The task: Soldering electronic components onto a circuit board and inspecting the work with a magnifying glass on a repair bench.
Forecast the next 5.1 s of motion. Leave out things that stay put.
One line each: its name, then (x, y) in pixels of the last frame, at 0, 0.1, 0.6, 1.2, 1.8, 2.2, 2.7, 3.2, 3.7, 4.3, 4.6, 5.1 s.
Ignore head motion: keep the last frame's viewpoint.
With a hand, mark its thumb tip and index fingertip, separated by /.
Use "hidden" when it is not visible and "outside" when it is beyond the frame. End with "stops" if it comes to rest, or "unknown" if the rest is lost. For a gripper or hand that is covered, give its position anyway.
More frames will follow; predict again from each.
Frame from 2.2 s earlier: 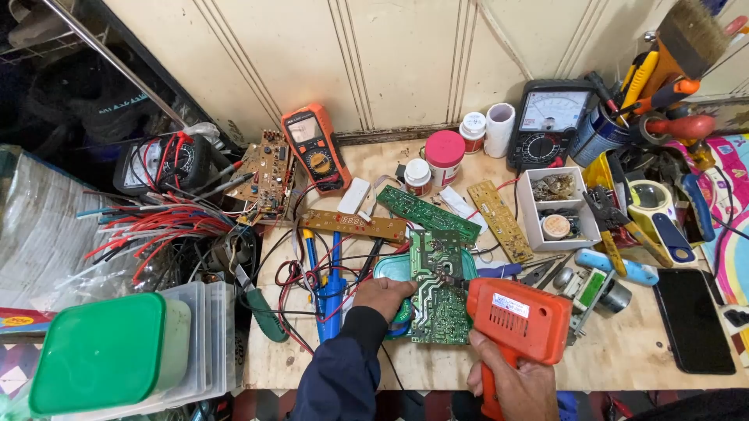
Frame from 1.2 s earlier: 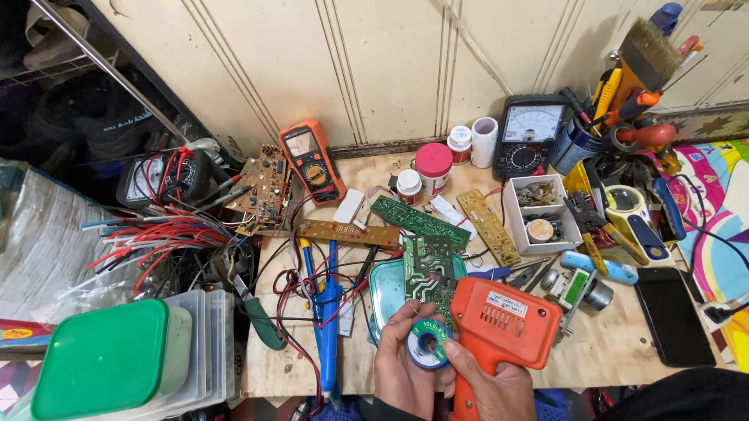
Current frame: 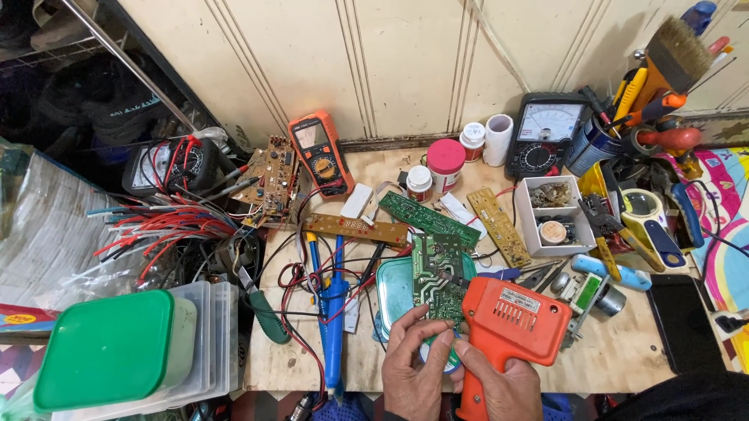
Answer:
orange soldering gun: (515, 320) (517, 319) (519, 317) (549, 254) (564, 221) stops
blue spool of solder wire: (441, 351) (443, 348) (447, 356) (409, 335) (419, 325) (439, 323) (426, 327) (430, 331) (425, 331) (409, 319) (424, 337) (374, 306)
left hand: (452, 341)/(451, 331) (442, 342)/(442, 325) (423, 336)/(455, 336) (421, 352)/(408, 319) (410, 333)/(419, 327) (446, 349)/(439, 328) (449, 357)/(423, 349) (449, 361)/(410, 319) (447, 360)/(408, 320) (401, 333)/(404, 321) (406, 346)/(430, 308) (357, 313)/(371, 298)
right hand: (465, 351)/(467, 333) (466, 350)/(468, 332) (473, 353)/(467, 332) (520, 272)/(497, 276) (542, 228)/(532, 243) (507, 321)/(498, 306) (454, 349)/(452, 336) (459, 350)/(456, 340) (441, 356)/(440, 345) (445, 395)/(449, 391) (536, 306)/(517, 297) (611, 285)/(584, 283)

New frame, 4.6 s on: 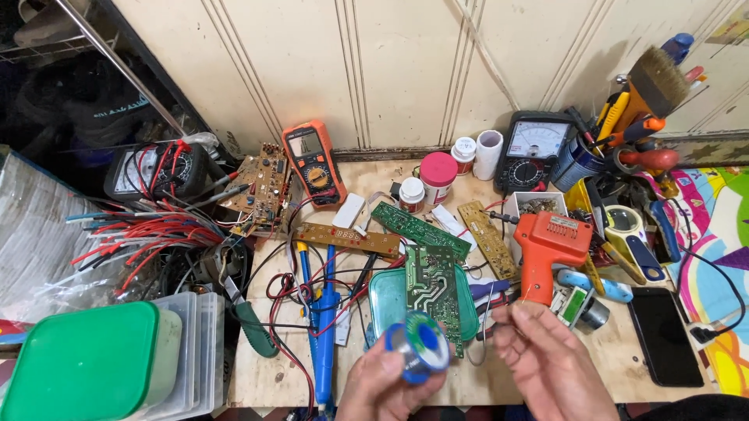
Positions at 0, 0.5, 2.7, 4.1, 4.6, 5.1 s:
blue spool of solder wire: (418, 347) (365, 318) (389, 320) (391, 328) stops
left hand: (401, 357)/(423, 319) (349, 324)/(362, 310) (408, 345)/(367, 300) (406, 360)/(377, 309) stops
right hand: (523, 316)/(505, 307) (593, 295)/(568, 293) (587, 372)/(572, 359) (426, 337)/(416, 345) stops

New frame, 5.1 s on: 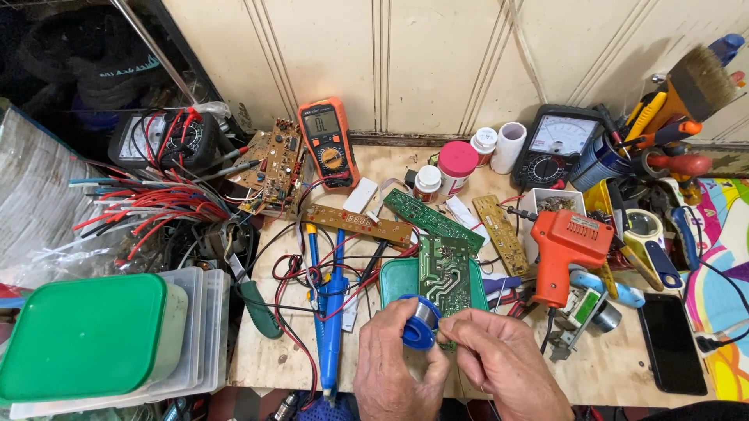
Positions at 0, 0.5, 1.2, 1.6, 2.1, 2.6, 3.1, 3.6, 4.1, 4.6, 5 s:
blue spool of solder wire: (419, 322) (429, 328) (440, 334) (442, 336) (442, 345) (419, 336) (406, 332) (404, 329) (435, 350) (439, 354) (433, 343)
left hand: (431, 353)/(410, 302) (441, 358)/(420, 307) (448, 365)/(420, 308) (447, 370)/(424, 310) (446, 377)/(417, 314) (431, 365)/(396, 310) (420, 354)/(383, 309) (419, 354)/(383, 306) (430, 368)/(417, 321) (428, 363)/(422, 329) (440, 369)/(417, 322)
right hand: (454, 328)/(443, 339) (459, 305)/(459, 336) (467, 321)/(457, 326) (467, 321)/(460, 326) (558, 236)/(547, 238) (552, 337)/(561, 296) (506, 416)/(520, 401) (474, 352)/(456, 357) (468, 337)/(451, 313) (552, 335)/(526, 307) (506, 362)/(505, 322)

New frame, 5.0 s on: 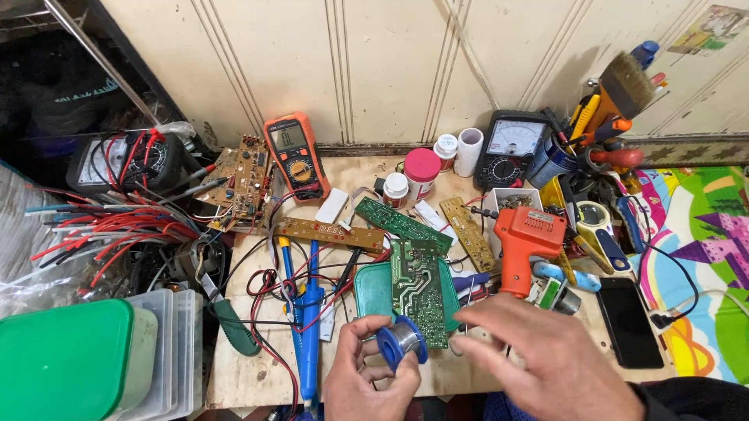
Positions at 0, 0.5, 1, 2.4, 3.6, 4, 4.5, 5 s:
blue spool of solder wire: (401, 343) (396, 336) (410, 351) (386, 373) (259, 360) (251, 368) stops
left hand: (409, 366)/(386, 324) (415, 366)/(385, 324) (406, 364)/(394, 329) (379, 398)/(375, 342) (265, 374)/(253, 346) (386, 323)/(388, 265) (354, 312)/(355, 323) (335, 290)/(340, 288)
right hand: (464, 351)/(461, 313) (438, 323)/(443, 364) (446, 344)/(426, 325) (607, 230)/(579, 212) (421, 261)/(431, 262) (410, 289)/(407, 287) (521, 203)/(510, 213) (507, 250)/(501, 263)

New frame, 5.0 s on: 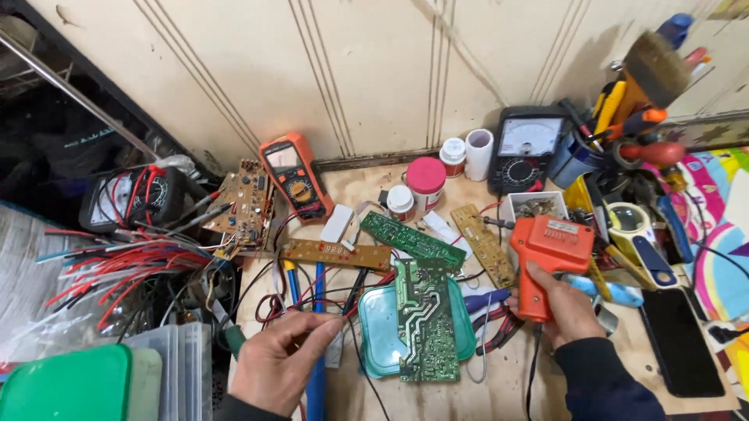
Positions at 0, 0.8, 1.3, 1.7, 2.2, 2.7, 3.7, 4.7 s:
orange soldering gun: (550, 248) (517, 349) (504, 351) (492, 354) (492, 352) (495, 353) (494, 354) (487, 353)
left hand: (335, 333)/(342, 328) (397, 312)/(399, 309) (396, 312)/(398, 308) (395, 312)/(397, 308) (395, 312)/(398, 308) (395, 313)/(397, 308) (394, 317)/(385, 305) (377, 309)/(379, 309)
right hand: (534, 268)/(527, 281) (474, 379)/(490, 340) (465, 381)/(480, 329) (458, 390)/(476, 341) (453, 384)/(468, 331) (458, 388)/(478, 338) (455, 386)/(468, 333) (458, 387)/(476, 345)

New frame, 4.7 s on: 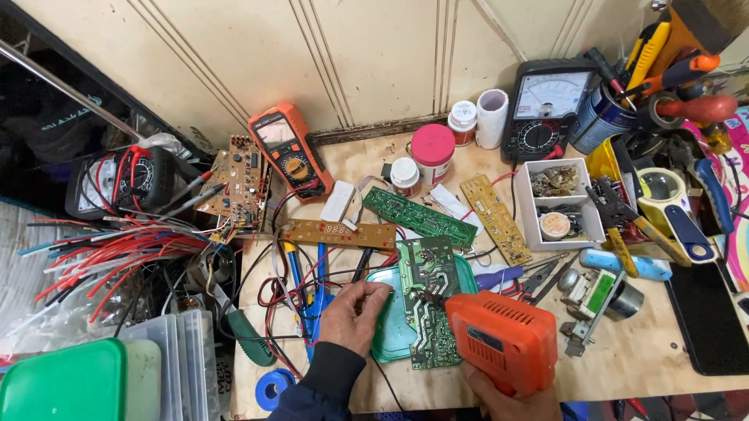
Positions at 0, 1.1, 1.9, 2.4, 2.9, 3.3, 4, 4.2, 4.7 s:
right hand: (473, 374)/(491, 329) (471, 375)/(484, 349) stops

